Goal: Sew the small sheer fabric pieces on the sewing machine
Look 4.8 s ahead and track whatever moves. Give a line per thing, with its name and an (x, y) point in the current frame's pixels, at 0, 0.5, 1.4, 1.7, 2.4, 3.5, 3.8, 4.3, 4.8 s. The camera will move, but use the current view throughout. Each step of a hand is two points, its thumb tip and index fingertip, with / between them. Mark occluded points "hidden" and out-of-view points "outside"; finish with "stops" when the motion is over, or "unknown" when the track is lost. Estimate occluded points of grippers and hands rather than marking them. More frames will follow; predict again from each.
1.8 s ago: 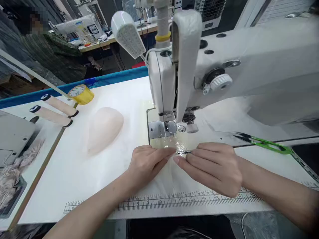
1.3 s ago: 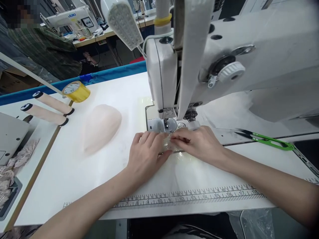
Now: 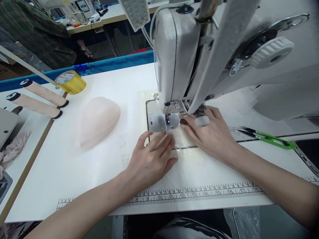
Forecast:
left hand: (176, 154)/(177, 143) (176, 154)/(177, 142) (174, 148)/(175, 134) (175, 146)/(175, 132) (175, 145)/(173, 131) (167, 150)/(167, 149) (165, 141)/(168, 135) (169, 137)/(163, 147) (166, 149)/(175, 142)
right hand: (184, 124)/(180, 117) (177, 131)/(169, 120) (180, 133)/(177, 129) (179, 131)/(177, 126) (178, 130)/(174, 122) (189, 146)/(193, 153) (181, 148)/(179, 136) (189, 132)/(179, 133) (188, 138)/(179, 144)

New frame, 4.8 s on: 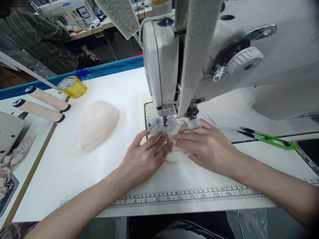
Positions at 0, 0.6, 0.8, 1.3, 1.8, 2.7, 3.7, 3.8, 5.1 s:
small sheer pale pink fabric piece: (172, 141) (172, 136) (171, 134) (172, 129) (170, 136) (168, 131) (167, 130) (167, 130) (167, 133)
left hand: (163, 151)/(173, 144) (162, 138)/(171, 130) (161, 135)/(168, 129) (162, 129)/(167, 132) (164, 145)/(172, 138) (165, 138)/(168, 128) (164, 139)/(168, 132) (164, 139)/(168, 131) (160, 136)/(164, 132)
right hand: (184, 140)/(177, 145) (186, 130)/(174, 133) (181, 128)/(173, 129) (173, 126)/(179, 133) (181, 137)/(175, 141) (176, 129)/(174, 130) (175, 131)/(173, 132) (175, 131)/(173, 132) (185, 131)/(173, 139)

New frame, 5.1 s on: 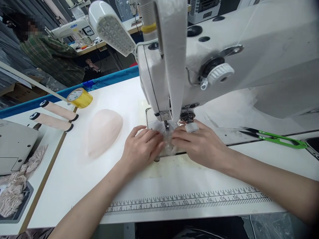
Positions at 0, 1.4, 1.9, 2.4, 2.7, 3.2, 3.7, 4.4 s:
left hand: (162, 140)/(165, 136) (171, 146)/(170, 133) (173, 159)/(173, 141) (166, 150)/(172, 139) (165, 151)/(171, 141) (164, 149)/(170, 138) (163, 148)/(169, 138) (167, 148)/(168, 137)
right hand: (186, 134)/(175, 142) (179, 133)/(181, 138) (179, 138)/(173, 138) (180, 143)/(176, 147) (179, 147)/(175, 151) (179, 143)/(175, 147) (178, 142)/(173, 146) (174, 141)/(171, 138)

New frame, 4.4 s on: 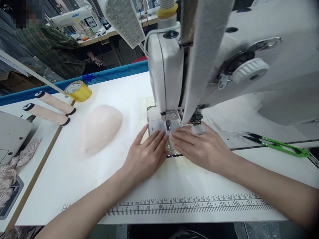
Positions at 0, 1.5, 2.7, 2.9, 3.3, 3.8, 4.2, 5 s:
small sheer pale pink fabric piece: (169, 133) (165, 147) (174, 144) (175, 147) (175, 152) (173, 149) (173, 152) (174, 152)
left hand: (167, 149)/(169, 137) (175, 167)/(168, 163) (165, 143)/(163, 146) (172, 150)/(169, 153) (170, 149)/(167, 152) (175, 157)/(165, 146) (171, 155)/(166, 156) unknown
right hand: (176, 142)/(172, 138) (175, 155)/(166, 159) (184, 142)/(176, 136) (173, 148)/(169, 139) (176, 152)/(172, 146) (173, 150)/(173, 150) (178, 150)/(174, 146) unknown

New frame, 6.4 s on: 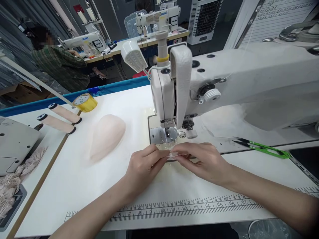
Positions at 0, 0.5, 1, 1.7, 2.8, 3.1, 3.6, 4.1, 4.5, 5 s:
small sheer pale pink fabric piece: (172, 154) (172, 153) (173, 153) (172, 152) (173, 154) (174, 155) (175, 157) (176, 158) (188, 193) (174, 149)
left hand: (165, 154)/(170, 154) (165, 155)/(170, 153) (164, 153)/(170, 149) (163, 153)/(170, 148) (166, 156)/(169, 157) (166, 156)/(170, 157) (166, 157)/(170, 158) (168, 157)/(173, 152) (184, 181)/(183, 187) (170, 156)/(174, 152)
right hand: (177, 155)/(172, 152) (179, 156)/(173, 153) (178, 155)/(173, 151) (178, 155)/(174, 152) (178, 155)/(173, 151) (179, 156)/(175, 154) (179, 156)/(173, 155) (188, 164)/(175, 166) (189, 176)/(192, 186) (175, 141)/(175, 144)

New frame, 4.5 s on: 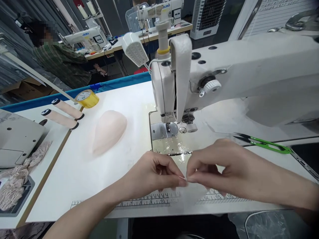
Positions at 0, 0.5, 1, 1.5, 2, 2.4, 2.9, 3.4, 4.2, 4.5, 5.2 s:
small sheer pale pink fabric piece: (186, 184) (174, 144) (171, 140) (172, 139) (172, 138) (172, 139) (175, 140) (176, 136) (172, 139) (171, 138) (171, 136)
left hand: (183, 174)/(182, 179) (170, 151)/(174, 147) (170, 150)/(173, 142) (174, 150)/(172, 139) (174, 150)/(172, 138) (173, 148)/(171, 135) (166, 143)/(173, 136) (166, 133)/(172, 137) (172, 155)/(172, 141) (171, 152)/(172, 136) (170, 151)/(170, 138)
right hand: (188, 168)/(190, 177) (175, 137)/(175, 140) (175, 139)/(174, 133) (177, 137)/(176, 134) (177, 136)/(173, 127) (177, 134)/(174, 130) (182, 137)/(179, 140) (177, 135)/(176, 135) (181, 140)/(174, 144) (181, 137)/(174, 139) (176, 142)/(172, 138)

